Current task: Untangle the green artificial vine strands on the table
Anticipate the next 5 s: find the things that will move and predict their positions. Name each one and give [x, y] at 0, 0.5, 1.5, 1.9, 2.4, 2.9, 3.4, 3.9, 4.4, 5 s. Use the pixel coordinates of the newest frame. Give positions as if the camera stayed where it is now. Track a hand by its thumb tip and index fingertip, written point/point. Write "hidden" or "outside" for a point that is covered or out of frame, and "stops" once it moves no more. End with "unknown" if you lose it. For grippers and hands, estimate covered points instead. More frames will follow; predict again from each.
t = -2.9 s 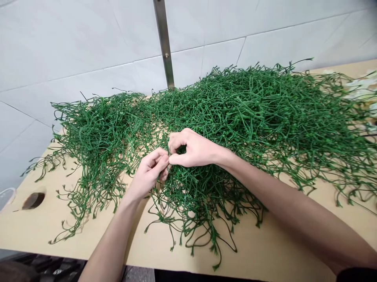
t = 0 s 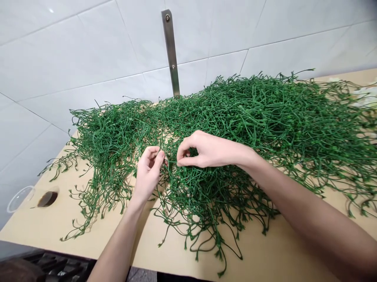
green vine strand: [162, 151] [167, 155] [171, 153] [172, 160] [164, 158] [165, 157] [169, 156] [169, 157] stops
left hand: [166, 152]/[163, 154] [168, 154]/[164, 158] [175, 156]/[170, 160] [177, 160]/[172, 163] [169, 152]/[166, 155] [168, 153]/[166, 154] [171, 160]/[166, 156] [171, 157]/[168, 156] [177, 161]/[170, 160] [174, 158]/[166, 163]
right hand: [179, 162]/[180, 168] [169, 162]/[170, 162] [175, 160]/[182, 164] [177, 161]/[182, 166] [181, 146]/[179, 153] [175, 156]/[176, 161] [176, 160]/[177, 165] [175, 160]/[178, 165] [175, 164]/[187, 167] [182, 158]/[181, 165]

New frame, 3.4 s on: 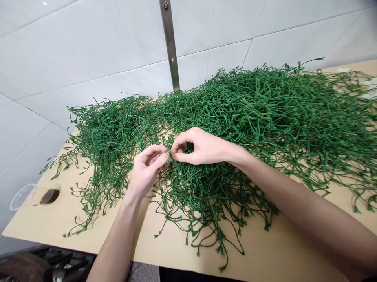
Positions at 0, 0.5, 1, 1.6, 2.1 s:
right hand: [176, 156]/[177, 161] [176, 156]/[179, 161] [175, 161]/[187, 163] [182, 154]/[181, 162] [171, 155]/[174, 161]

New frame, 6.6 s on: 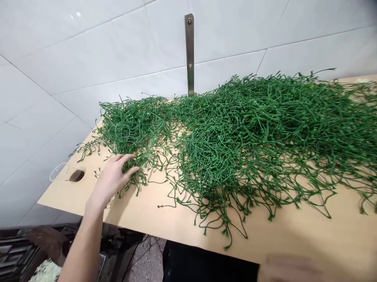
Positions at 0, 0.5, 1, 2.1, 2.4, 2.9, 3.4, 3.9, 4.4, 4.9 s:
small tangle of green vine strands: hidden hidden [150, 114] [139, 98] [136, 113] [155, 120] [147, 125] [149, 128] [153, 131] [161, 130]
green vine strand: hidden hidden hidden hidden hidden hidden hidden [190, 92] [210, 60] [177, 127]
left hand: [137, 163]/[135, 156] [128, 150]/[128, 152] [158, 139]/[151, 129] [141, 90]/[150, 88] [133, 105]/[131, 93] [164, 119]/[155, 109] [156, 124]/[146, 116] [156, 126]/[148, 119] [163, 129]/[153, 123] [172, 133]/[164, 121]

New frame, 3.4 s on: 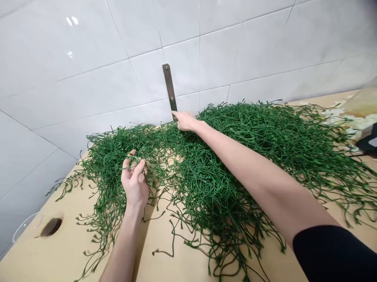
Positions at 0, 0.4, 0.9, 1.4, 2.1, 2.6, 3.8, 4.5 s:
small tangle of green vine strands: [136, 161] [139, 164] [142, 166] [151, 166] [156, 171] [157, 175] hidden hidden
green vine strand: hidden [176, 122] [188, 99] [166, 163] [169, 160] [168, 167] hidden hidden
left hand: [145, 160]/[135, 151] [145, 161]/[137, 154] [153, 164]/[142, 158] [161, 169]/[153, 155] [154, 170]/[161, 162] [148, 172]/[162, 168] [141, 163]/[146, 166] [168, 171]/[170, 165]
right hand: [181, 124]/[172, 117] [177, 122]/[173, 119] [196, 107]/[195, 103] [177, 165]/[165, 163] [175, 159]/[174, 164] [174, 172]/[170, 168] [178, 157]/[177, 155] [171, 160]/[169, 162]

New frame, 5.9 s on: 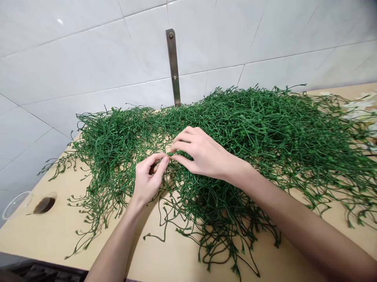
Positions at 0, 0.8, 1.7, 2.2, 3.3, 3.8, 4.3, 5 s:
green vine strand: [170, 156] [174, 160] [165, 155] [168, 157] [168, 160] [158, 159] hidden hidden
left hand: [168, 159]/[169, 162] [170, 164]/[174, 164] [162, 155]/[163, 159] [167, 158]/[168, 167] [168, 156]/[166, 159] [158, 153]/[158, 157] [165, 156]/[166, 162] [169, 161]/[169, 169]
right hand: [172, 156]/[172, 154] [175, 164]/[180, 166] [179, 144]/[173, 147] [171, 160]/[174, 162] [179, 162]/[178, 167] [191, 162]/[190, 161] [171, 162]/[168, 161] [178, 163]/[176, 170]

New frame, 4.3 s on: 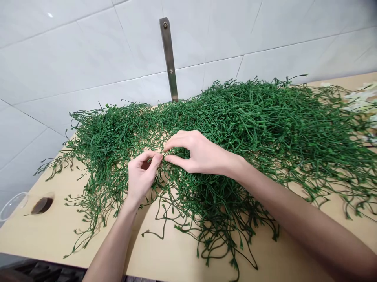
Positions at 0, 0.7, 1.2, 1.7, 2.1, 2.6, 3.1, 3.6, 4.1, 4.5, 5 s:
green vine strand: [163, 155] [168, 158] [172, 161] [166, 156] [170, 160] [165, 172] [165, 157] [166, 157] [165, 157] [171, 159] [170, 163]
left hand: [161, 154]/[162, 159] [166, 158]/[166, 166] [172, 163]/[173, 172] [165, 154]/[164, 164] [170, 158]/[168, 169] [171, 160]/[168, 170] [164, 154]/[165, 158] [167, 155]/[163, 156] [165, 156]/[163, 158] [168, 158]/[168, 161] [168, 160]/[166, 176]
right hand: [167, 159]/[164, 158] [174, 160]/[173, 167] [175, 166]/[183, 167] [169, 155]/[173, 160] [172, 163]/[176, 167] [173, 159]/[176, 164] [167, 159]/[177, 168] [170, 162]/[167, 165] [171, 161]/[163, 158] [171, 162]/[175, 167] [172, 164]/[177, 170]

